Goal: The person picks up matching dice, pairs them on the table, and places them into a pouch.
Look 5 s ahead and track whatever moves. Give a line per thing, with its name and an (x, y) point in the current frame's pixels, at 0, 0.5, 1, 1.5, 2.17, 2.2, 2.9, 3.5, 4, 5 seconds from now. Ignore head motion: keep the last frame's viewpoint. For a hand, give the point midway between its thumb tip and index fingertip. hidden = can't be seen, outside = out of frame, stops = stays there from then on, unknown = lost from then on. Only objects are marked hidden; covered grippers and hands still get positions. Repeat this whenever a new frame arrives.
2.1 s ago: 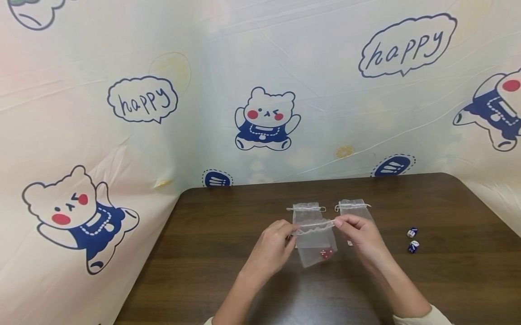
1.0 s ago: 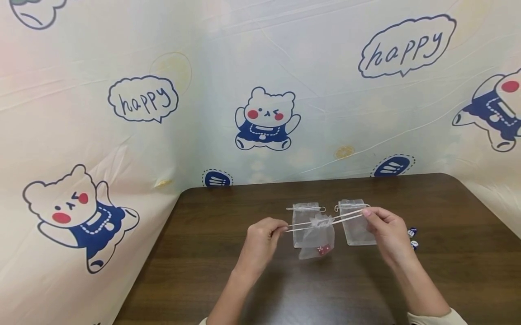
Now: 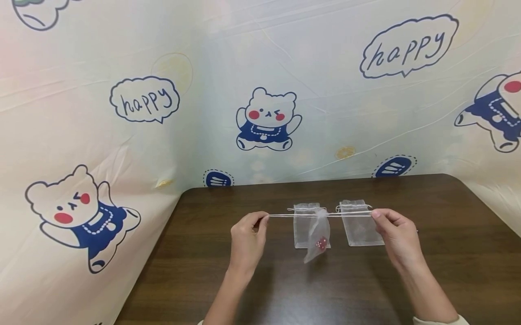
sheer drawstring pouch with red dice: (318, 235) (305, 240) (278, 238) (271, 238) (270, 230) (270, 230) (265, 230) stops
left hand: (261, 218) (247, 218) (225, 212) (223, 215) (224, 218) (224, 218) (233, 218) (265, 217) (303, 226) (307, 239)
right hand: (365, 213) (350, 221) (316, 226) (301, 219) (298, 214) (297, 214) (297, 215) (312, 210) (325, 211) (345, 210)

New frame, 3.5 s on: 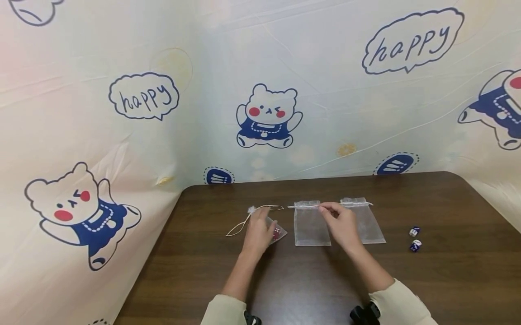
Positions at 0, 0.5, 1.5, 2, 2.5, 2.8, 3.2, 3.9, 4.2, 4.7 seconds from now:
white die: (414, 233) (414, 233) (414, 233) (414, 233) (414, 233) (413, 232) (412, 232) (409, 230) (406, 229) (400, 227)
left hand: (265, 215) (303, 224) (308, 237) stops
right hand: (313, 208) (326, 209) (346, 209) (390, 209) (409, 223) (410, 230) (408, 233) (404, 234) (402, 233) (394, 228)

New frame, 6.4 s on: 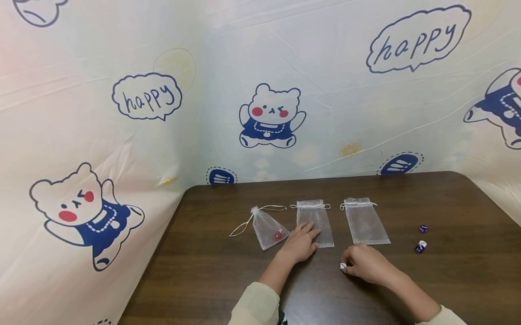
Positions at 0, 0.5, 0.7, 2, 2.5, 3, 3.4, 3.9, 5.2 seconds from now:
white die: (422, 244) (422, 244) (422, 244) (421, 243) (417, 242) (413, 241) (405, 239) (398, 234) (369, 244)
right hand: (337, 270) (345, 265) (354, 260) (416, 241) unknown

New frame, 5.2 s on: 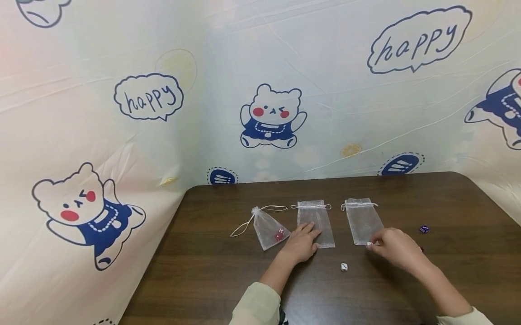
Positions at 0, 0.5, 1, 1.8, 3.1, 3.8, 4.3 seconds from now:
sheer white drawstring pouch: (315, 223) (315, 223) (315, 223) (315, 223) (329, 224) (350, 242) (351, 242)
white die: (370, 245) (356, 257) (352, 266) stops
right hand: (363, 248) (350, 260) (347, 270) (348, 270) (347, 242) (354, 237) (351, 232)

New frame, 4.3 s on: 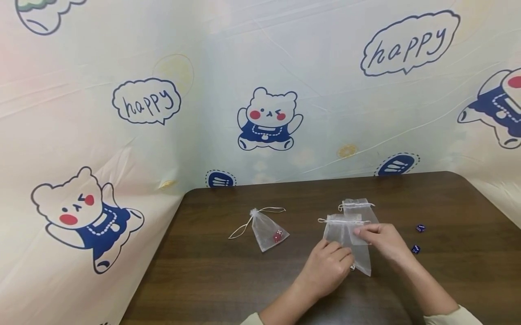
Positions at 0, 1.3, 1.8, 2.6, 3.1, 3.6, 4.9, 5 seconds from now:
sheer white drawstring pouch: (348, 241) (341, 242) (336, 245) (327, 228) (324, 226) stops
white die: (353, 266) (353, 266) (353, 266) (353, 266) (353, 266) (351, 266) (353, 248) (353, 244)
left hand: (344, 260) (310, 220) (310, 232) (302, 223) (297, 219) stops
right hand: (348, 232) (342, 239) (335, 246) (339, 235) (342, 247) (342, 263) (346, 249) (346, 244)

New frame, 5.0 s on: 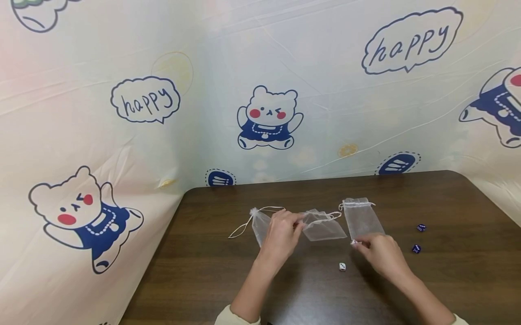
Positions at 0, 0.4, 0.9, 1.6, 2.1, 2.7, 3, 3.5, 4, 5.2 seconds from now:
sheer white drawstring pouch: (322, 226) (321, 227) (320, 228) (323, 231) (324, 232) (322, 231) (313, 233) stops
white die: (354, 244) (356, 232) (359, 221) (353, 210) (334, 215) (323, 239) (317, 240) (307, 243) (312, 241) (307, 244)
right hand: (347, 244) (350, 232) (353, 223) (349, 213) (328, 214) (322, 218) (327, 217) (331, 225) (329, 238) (337, 273)

